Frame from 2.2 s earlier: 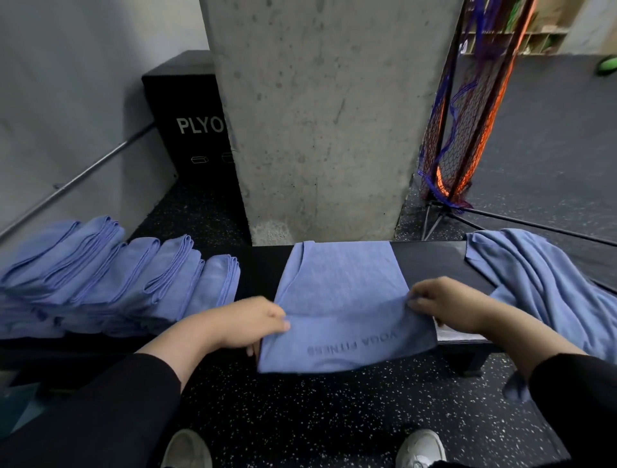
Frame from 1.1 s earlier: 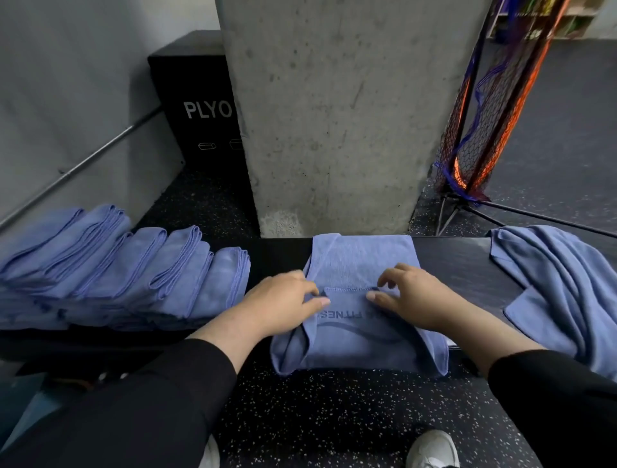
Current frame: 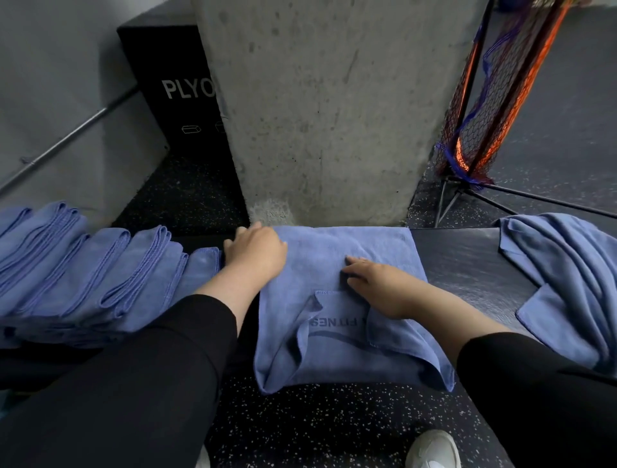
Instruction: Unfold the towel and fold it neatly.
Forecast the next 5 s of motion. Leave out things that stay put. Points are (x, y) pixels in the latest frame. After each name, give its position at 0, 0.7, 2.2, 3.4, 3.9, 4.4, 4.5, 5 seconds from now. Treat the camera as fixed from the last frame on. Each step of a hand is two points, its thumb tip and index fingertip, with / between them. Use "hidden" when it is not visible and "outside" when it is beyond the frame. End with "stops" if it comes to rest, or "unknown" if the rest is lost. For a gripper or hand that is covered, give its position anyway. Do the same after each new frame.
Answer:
blue Yoga Fitness towel: (342, 311) (347, 312) (350, 315) (344, 320) (340, 319) (342, 308) (342, 306) (382, 308)
left hand: (279, 239)/(269, 237) (303, 312)/(293, 315) (285, 239)/(279, 256) (280, 239)/(275, 254) (286, 246)/(288, 235) (283, 229)/(274, 234) (278, 220)/(268, 228) (203, 190)/(169, 209)
right hand: (349, 277)/(339, 269) (366, 324)/(383, 319) (434, 247)/(427, 245) (426, 247)/(429, 258) (400, 264)/(409, 253) (421, 252)/(420, 235) (432, 247)/(433, 241) (616, 149)/(597, 143)

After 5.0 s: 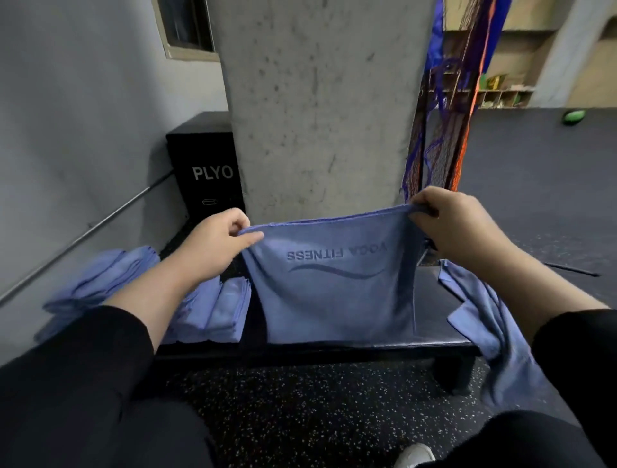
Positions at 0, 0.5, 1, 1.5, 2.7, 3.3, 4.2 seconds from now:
blue Yoga Fitness towel: (337, 278) (341, 268) (350, 308) (337, 307) (336, 303) (337, 296) (340, 311)
left hand: (259, 227)/(244, 235) (233, 202)/(234, 204) (253, 229)/(265, 236) (318, 310)/(314, 289) (324, 346)/(319, 317) (283, 319)/(272, 326) (281, 291)/(280, 299)
right hand: (418, 209)/(414, 207) (459, 173)/(452, 171) (440, 212)/(436, 218) (359, 307)/(367, 292) (394, 325)/(392, 323) (406, 316)/(404, 319) (384, 278)/(394, 287)

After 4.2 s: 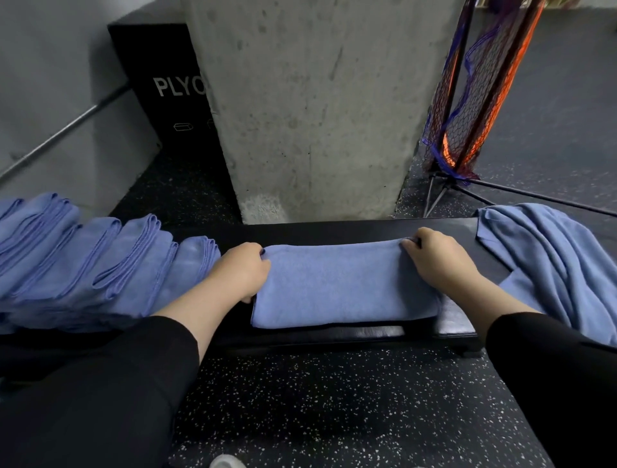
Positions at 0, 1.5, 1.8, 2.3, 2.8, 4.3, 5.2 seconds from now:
blue Yoga Fitness towel: (342, 284) (324, 279) (328, 278) (325, 275) (323, 275) (331, 285) (329, 287)
left hand: (260, 256)/(259, 268) (282, 272)/(282, 266) (288, 291)/(282, 287) (298, 312)/(303, 281) (293, 324)/(299, 305) (290, 259)/(285, 267) (318, 287)/(312, 258)
right hand: (406, 238)/(419, 252) (337, 247)/(344, 241) (329, 266)/(335, 251) (339, 251)/(349, 226) (342, 295)/(349, 291) (363, 251)/(375, 267) (347, 296)/(346, 282)

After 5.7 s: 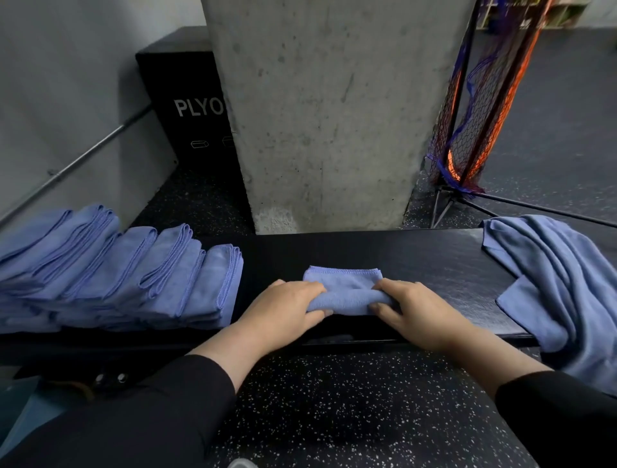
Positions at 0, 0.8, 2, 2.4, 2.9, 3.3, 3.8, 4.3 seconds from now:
blue Yoga Fitness towel: (344, 290) (349, 289) (224, 262) (221, 265) (209, 243) (205, 262) stops
left hand: (329, 308)/(314, 309) (336, 300)/(325, 265) (177, 269)/(164, 263) (187, 297)/(196, 284) (197, 262)/(208, 250) (294, 244)/(300, 236) (411, 264)/(407, 258) (427, 277)/(421, 269)
right hand: (374, 305)/(378, 305) (361, 309)/(359, 272) (215, 235)/(221, 237) (210, 241)/(224, 220) (223, 229)/(222, 218) (316, 236)/(313, 229) (509, 278)/(518, 263) (573, 307)/(585, 314)

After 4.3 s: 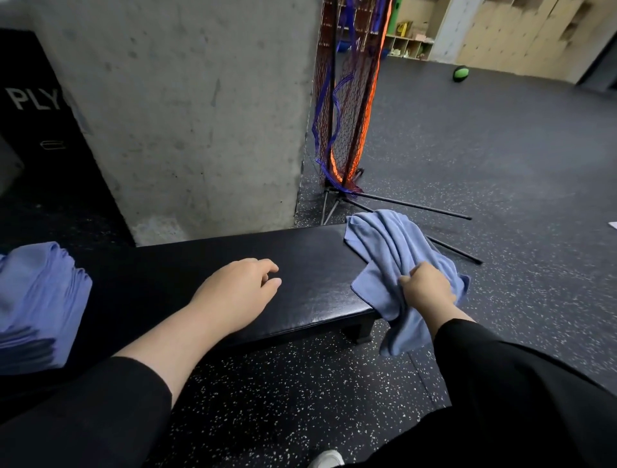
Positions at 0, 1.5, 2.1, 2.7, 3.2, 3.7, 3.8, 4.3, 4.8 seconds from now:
second blue Yoga Fitness towel: (407, 268) (223, 261) (222, 269) (248, 271) (255, 272) (239, 296) (236, 295) (240, 174) (232, 206)
left hand: (278, 273)/(278, 266) (155, 230)/(172, 228) (87, 231)/(92, 217) (168, 231)/(158, 223) (194, 251)/(194, 257) (120, 302)/(116, 315) (112, 293)/(91, 315) (106, 113)/(121, 100) (88, 179)/(108, 175)
right hand: (402, 281)/(411, 285) (172, 275)/(188, 264) (216, 282)/(226, 284) (223, 219)/(241, 238) (213, 228)/(245, 246) (288, 282)/(306, 291) (290, 270)/(297, 284) (267, 110)/(247, 104) (287, 184)/(289, 203)

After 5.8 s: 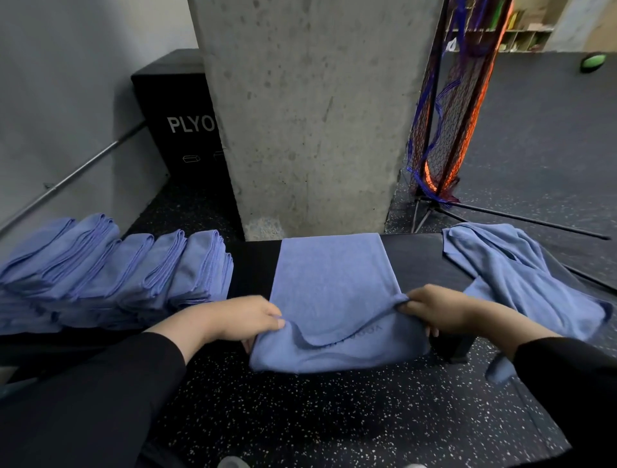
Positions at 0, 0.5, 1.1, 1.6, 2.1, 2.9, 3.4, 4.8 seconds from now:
second blue Yoga Fitness towel: (337, 307) (335, 282) (327, 300) (333, 291) (330, 301) (328, 295) (327, 308) (323, 298)
left hand: (281, 324)/(269, 333) (291, 259)/(281, 273) (283, 290)/(270, 302) (279, 239)/(277, 254) (284, 266)/(276, 279) (281, 251)/(275, 264) (279, 264)/(273, 276) (280, 240)/(282, 242)
right hand: (401, 305)/(414, 320) (380, 251)/(386, 270) (379, 290)/(386, 304) (378, 241)/(377, 256) (366, 261)/(375, 276) (367, 245)/(372, 259) (367, 262)/(378, 273) (353, 260)/(358, 252)

